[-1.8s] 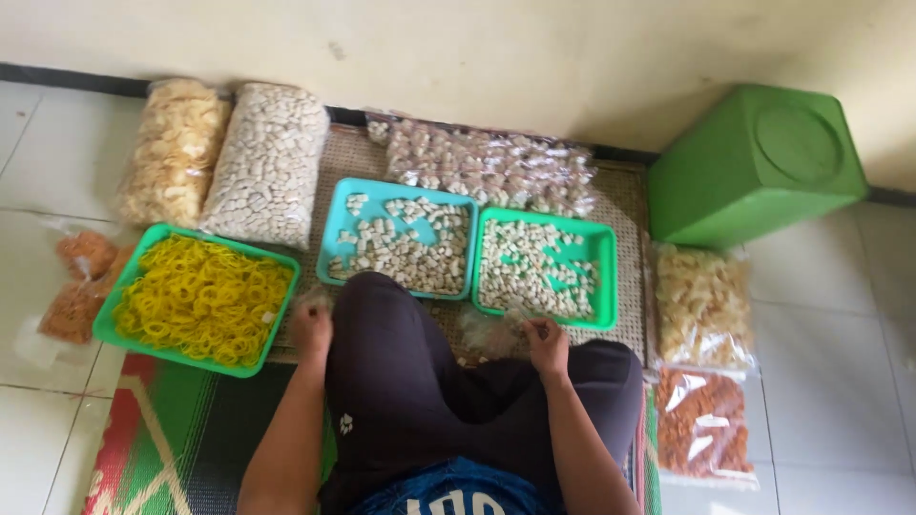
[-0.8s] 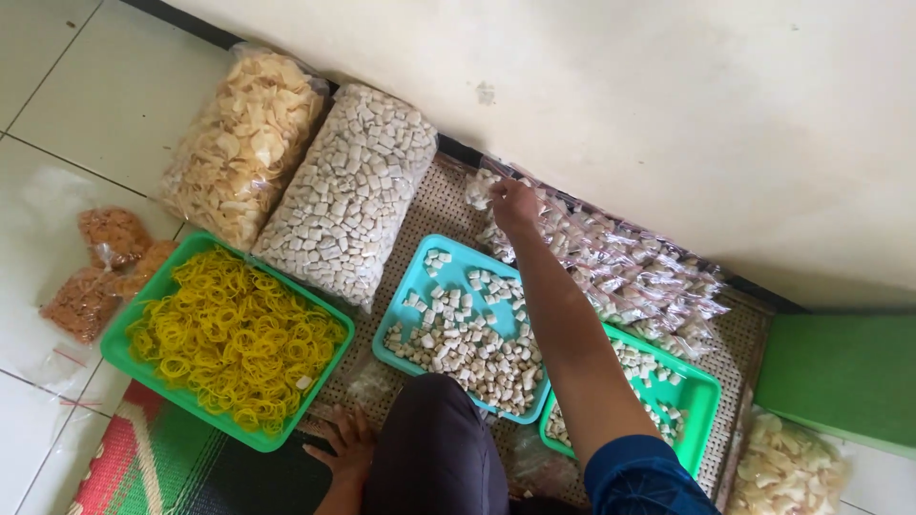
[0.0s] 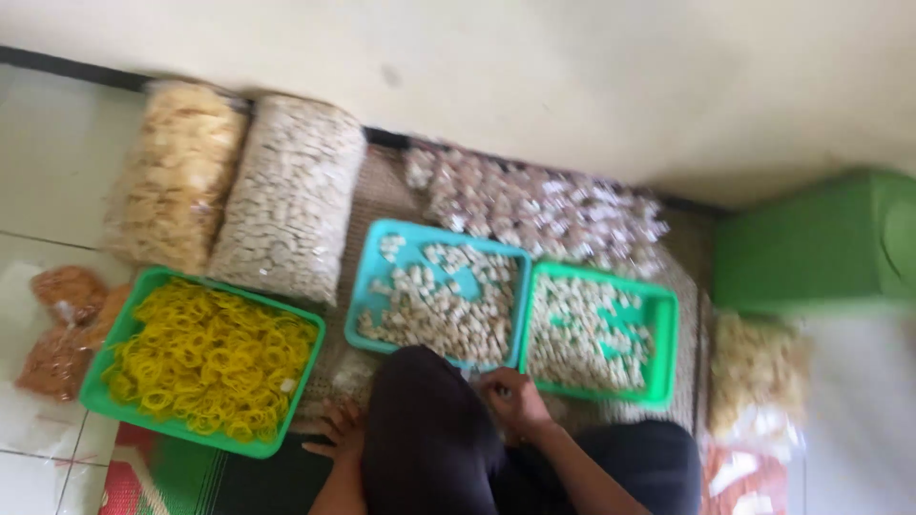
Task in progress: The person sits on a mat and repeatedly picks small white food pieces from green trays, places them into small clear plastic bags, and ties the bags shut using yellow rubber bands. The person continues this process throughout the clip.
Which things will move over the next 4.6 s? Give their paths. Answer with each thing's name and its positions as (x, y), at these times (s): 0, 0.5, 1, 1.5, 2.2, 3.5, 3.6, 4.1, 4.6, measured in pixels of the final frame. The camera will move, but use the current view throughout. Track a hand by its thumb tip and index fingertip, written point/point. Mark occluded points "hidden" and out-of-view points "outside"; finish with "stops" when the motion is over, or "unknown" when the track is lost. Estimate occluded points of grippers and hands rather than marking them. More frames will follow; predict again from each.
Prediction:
small clear plastic bag: hidden (521, 407) (514, 400) (548, 445) (544, 441) (551, 450) stops
left hand: (364, 403)/(343, 395) (350, 394)/(351, 395) (464, 437)/(415, 407) (539, 442)/(533, 416) (529, 407)/(524, 406) (552, 439)/(540, 428) (554, 448)/(542, 432) (533, 434)/(532, 428) (534, 438)/(537, 434)
right hand: (488, 389)/(481, 388) (551, 431)/(549, 413) (531, 414)/(531, 406) (560, 447)/(556, 427) (565, 440)/(559, 434) (558, 449)/(559, 433) stops

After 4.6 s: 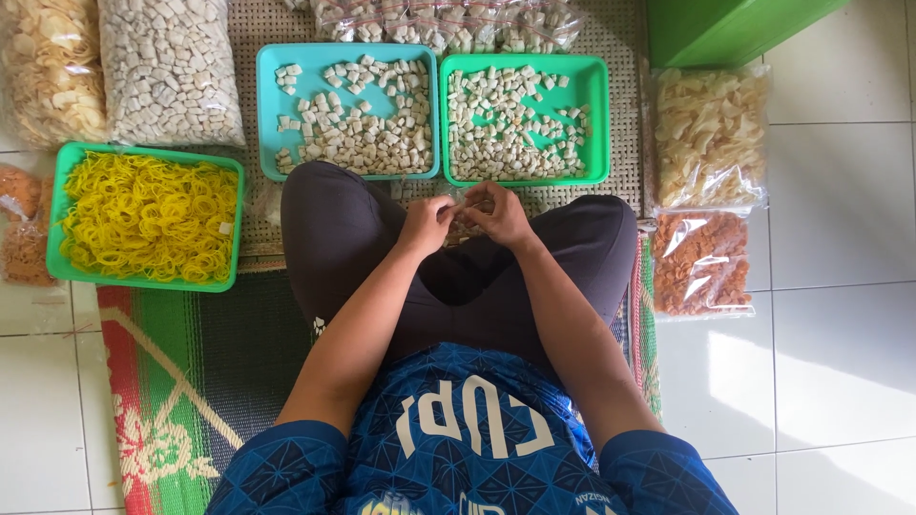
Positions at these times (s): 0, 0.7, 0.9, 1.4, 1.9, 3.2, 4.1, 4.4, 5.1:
small clear plastic bag: (459, 215) (463, 217) (460, 215) (460, 215) (460, 213) (455, 248) (389, 193) (399, 202) (428, 248)
handful of white food pieces: hidden hidden hidden hidden hidden hidden (412, 120) (424, 140) (430, 198)
left hand: (452, 210)/(456, 208) (455, 213)/(457, 213) (452, 211)/(452, 211) (454, 213)/(453, 213) (455, 210)/(451, 210) (486, 226)/(475, 243) (377, 165)/(409, 177) (396, 170)/(423, 189) (445, 213)/(452, 244)
right hand: (467, 209)/(465, 195) (469, 199)/(464, 203) (470, 199)/(467, 201) (471, 205)/(470, 204) (476, 201)/(469, 206) (455, 243)/(453, 246) (406, 119)/(407, 115) (416, 152)/(420, 113) (436, 232)/(437, 229)

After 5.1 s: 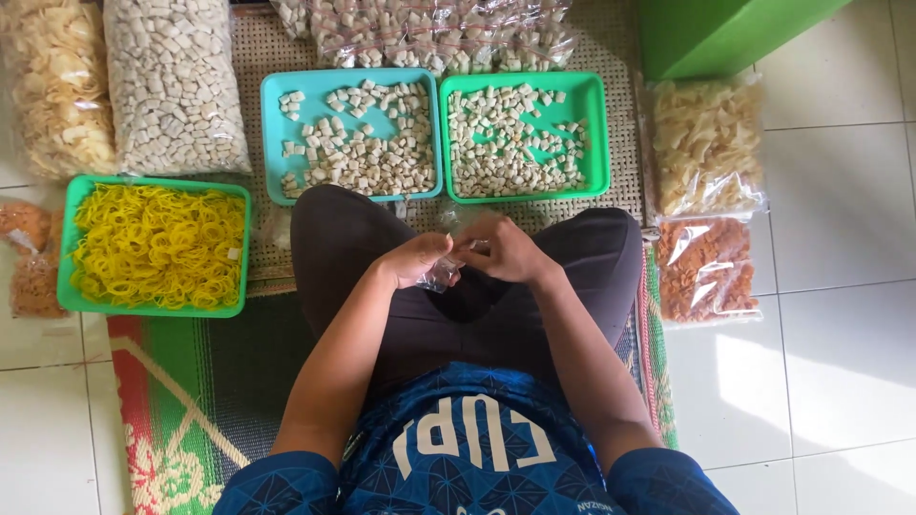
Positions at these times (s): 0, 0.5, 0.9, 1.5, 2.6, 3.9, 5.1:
small clear plastic bag: (441, 270) (448, 262) (443, 253) (418, 212) (432, 251) (437, 249) (415, 206)
handful of white food pieces: (441, 221) (448, 262) (442, 263) (409, 224) (428, 256) (433, 261) (410, 218)
left hand: (456, 235)/(463, 265) (458, 229)/(461, 252) (465, 250)/(462, 246) (385, 181)/(432, 195) (432, 208)/(443, 247) (459, 245)/(460, 244) (379, 173)/(441, 200)
right hand: (449, 255)/(451, 252) (454, 240)/(453, 240) (449, 235)/(449, 226) (401, 161)/(389, 157) (431, 240)/(436, 231) (441, 249)/(441, 251) (406, 137)/(406, 132)

